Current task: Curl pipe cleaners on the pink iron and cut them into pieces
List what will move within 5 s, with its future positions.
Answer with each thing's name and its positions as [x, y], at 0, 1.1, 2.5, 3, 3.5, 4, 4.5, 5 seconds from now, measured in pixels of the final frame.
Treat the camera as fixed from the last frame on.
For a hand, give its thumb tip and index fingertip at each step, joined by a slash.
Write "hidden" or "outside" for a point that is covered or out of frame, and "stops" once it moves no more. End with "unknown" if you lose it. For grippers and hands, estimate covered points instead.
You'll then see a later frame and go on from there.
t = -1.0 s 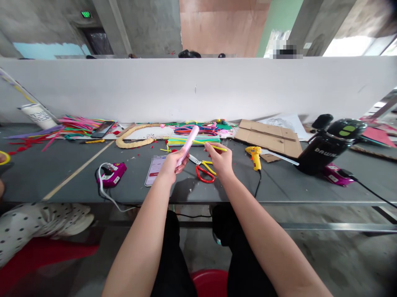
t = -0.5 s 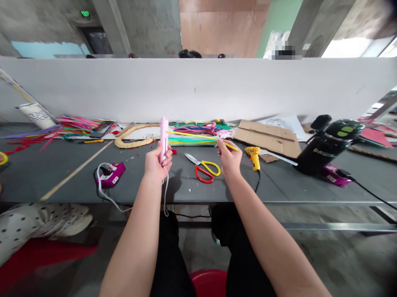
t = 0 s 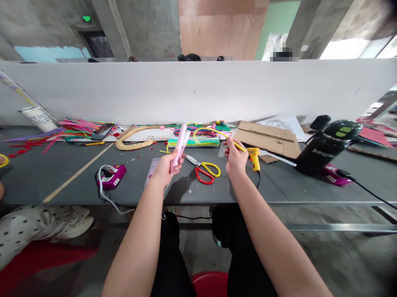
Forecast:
pink hair iron: [179, 146] [194, 150] [156, 142] [177, 141] [190, 146] [192, 149] [176, 143] [191, 149]
yellow pipe cleaner: [216, 131] [199, 145] [206, 131] [217, 145] [215, 168] [215, 170] [209, 152] [203, 150]
left hand: [179, 150]/[185, 156] [193, 153]/[194, 162] [157, 145]/[161, 149] [177, 147]/[182, 152] [188, 154]/[191, 159] [191, 154]/[191, 162] [177, 147]/[179, 154] [190, 153]/[191, 161]
right hand: [230, 137]/[227, 140] [208, 145]/[207, 148] [228, 138]/[229, 144] [234, 135]/[230, 141] [208, 146]/[206, 145] [203, 148]/[205, 151] [207, 149]/[207, 154] [203, 148]/[204, 152]

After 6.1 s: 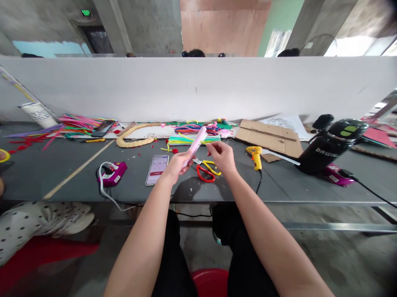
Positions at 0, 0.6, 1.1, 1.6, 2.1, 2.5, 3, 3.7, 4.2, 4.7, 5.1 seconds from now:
pink hair iron: [195, 146] [177, 140] [168, 140] [196, 148] [182, 142] [157, 139] [192, 147] [194, 147] [166, 138] [159, 137] [158, 138]
yellow pipe cleaner: [198, 144] [195, 142] [208, 132] [198, 143] [195, 141] [189, 139] [208, 133] [196, 144] [191, 139] stops
left hand: [193, 150]/[195, 159] [176, 144]/[178, 152] [170, 143]/[175, 150] [195, 151]/[198, 160] [182, 145]/[184, 153] [157, 140]/[162, 147] [188, 152]/[192, 159] [194, 149]/[195, 159] [165, 140]/[170, 147] [158, 139]/[165, 146] [158, 141]/[165, 146]
right hand: [208, 144]/[208, 149] [210, 149]/[209, 154] [229, 138]/[226, 144] [210, 145]/[208, 149] [207, 149]/[207, 154] [214, 147]/[214, 154] [227, 136]/[223, 143] [205, 148]/[205, 153] [218, 144]/[216, 150] [223, 141]/[221, 147] [223, 141]/[221, 148]

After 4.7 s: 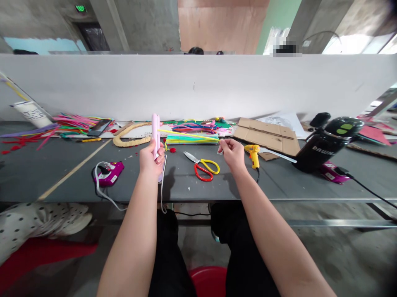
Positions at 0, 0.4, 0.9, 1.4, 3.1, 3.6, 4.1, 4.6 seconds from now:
pink hair iron: [156, 136] [155, 137] [147, 139] [194, 147] [179, 142] [181, 142] [183, 143] [170, 140]
yellow pipe cleaner: [189, 136] [189, 135] [212, 137] [210, 130] [181, 141] [187, 133] [184, 137] [181, 137]
left hand: [155, 138]/[162, 145] [155, 139]/[162, 145] [148, 140]/[156, 145] [193, 150]/[197, 160] [178, 147]/[178, 152] unknown
right hand: [221, 140]/[219, 146] [221, 140]/[219, 146] [230, 137]/[229, 144] [225, 134]/[223, 141] [207, 149]/[207, 154] [211, 145]/[210, 149] [208, 147]/[207, 152] [211, 146]/[210, 152]

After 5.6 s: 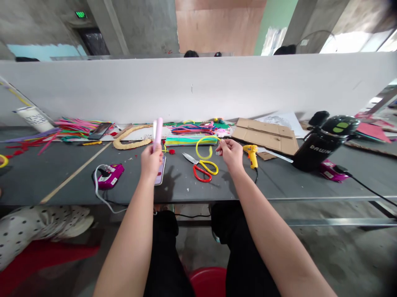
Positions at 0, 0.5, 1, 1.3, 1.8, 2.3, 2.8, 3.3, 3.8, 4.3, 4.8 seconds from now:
pink hair iron: [157, 138] [195, 153] [190, 148] [180, 143] [146, 142] [130, 166] [127, 169] stops
yellow pipe cleaner: [198, 144] [210, 139] [182, 145] [181, 138] [203, 150] [195, 151] [179, 156] [191, 168] [195, 170] [202, 180] [202, 181]
left hand: [161, 145]/[162, 149] [195, 161]/[192, 163] [190, 153]/[189, 161] [179, 149]/[179, 156] [148, 147]/[148, 150] [136, 172]/[129, 167] [181, 163]/[182, 161] [178, 173]/[171, 181] [183, 176]/[174, 187] [189, 170]/[184, 178] [188, 167]/[182, 176]
right hand: [221, 139]/[220, 144] [216, 140]/[216, 146] [206, 145]/[206, 149] [210, 144]/[209, 149] [221, 142]/[220, 148] [217, 143]/[217, 148] [198, 150]/[200, 154] [213, 159]/[215, 163] [218, 157]/[221, 161] unknown

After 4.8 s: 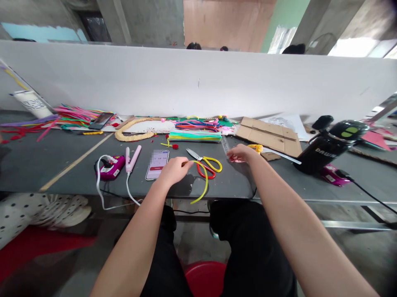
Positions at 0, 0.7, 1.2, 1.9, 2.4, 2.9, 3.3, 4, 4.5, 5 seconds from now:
yellow pipe cleaner: [207, 177] [211, 176] [216, 165] [217, 167] [215, 167] [211, 165] [210, 167] [204, 171] [201, 167] [196, 165]
clear plastic ruler: [226, 148] [204, 167] [205, 170] [208, 173] [206, 172] [204, 175] [205, 175] [207, 178] [204, 173] [202, 172]
left hand: [194, 162]/[186, 172] [199, 159]/[197, 161] [200, 161]/[196, 166] [204, 165]/[201, 174] [197, 165]/[198, 170] [196, 168]/[194, 172] [196, 169]/[193, 171] [202, 171]/[206, 171] [191, 166]/[196, 170] [190, 165]/[191, 170]
right hand: [226, 155]/[230, 153] [208, 168]/[210, 169] [208, 166]/[214, 172] [215, 166]/[220, 174] [218, 169]/[217, 171] [218, 169]/[215, 169] [218, 170]/[214, 169] [211, 173]/[211, 175] [212, 168]/[212, 171] [217, 165]/[217, 167]

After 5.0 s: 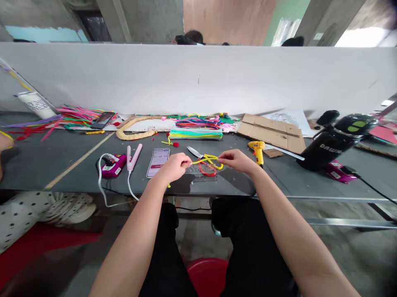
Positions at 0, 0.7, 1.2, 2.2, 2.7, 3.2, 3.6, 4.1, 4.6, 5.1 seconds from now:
yellow pipe cleaner: [196, 163] [197, 164] [198, 166] [195, 164] [194, 165] [192, 168] [193, 169] [192, 171] [192, 178] [194, 179]
clear plastic ruler: [202, 169] [204, 172] [206, 174] [204, 171] [203, 171] [202, 173] [201, 174] [200, 176] [198, 182] [197, 185]
left hand: [190, 163]/[191, 167] [195, 165]/[197, 168] [195, 165]/[201, 168] [193, 164]/[195, 168] [193, 166]/[196, 167] [189, 168]/[196, 167] [191, 170]/[194, 170] [193, 173]/[196, 172] [191, 178]/[196, 178] [190, 178]/[197, 180]
right hand: [217, 162]/[218, 164] [215, 166]/[213, 167] [210, 170]/[210, 172] [213, 168]/[214, 170] [215, 168]/[216, 171] [219, 169]/[219, 172] [219, 168]/[220, 171] [220, 168]/[220, 171] stops

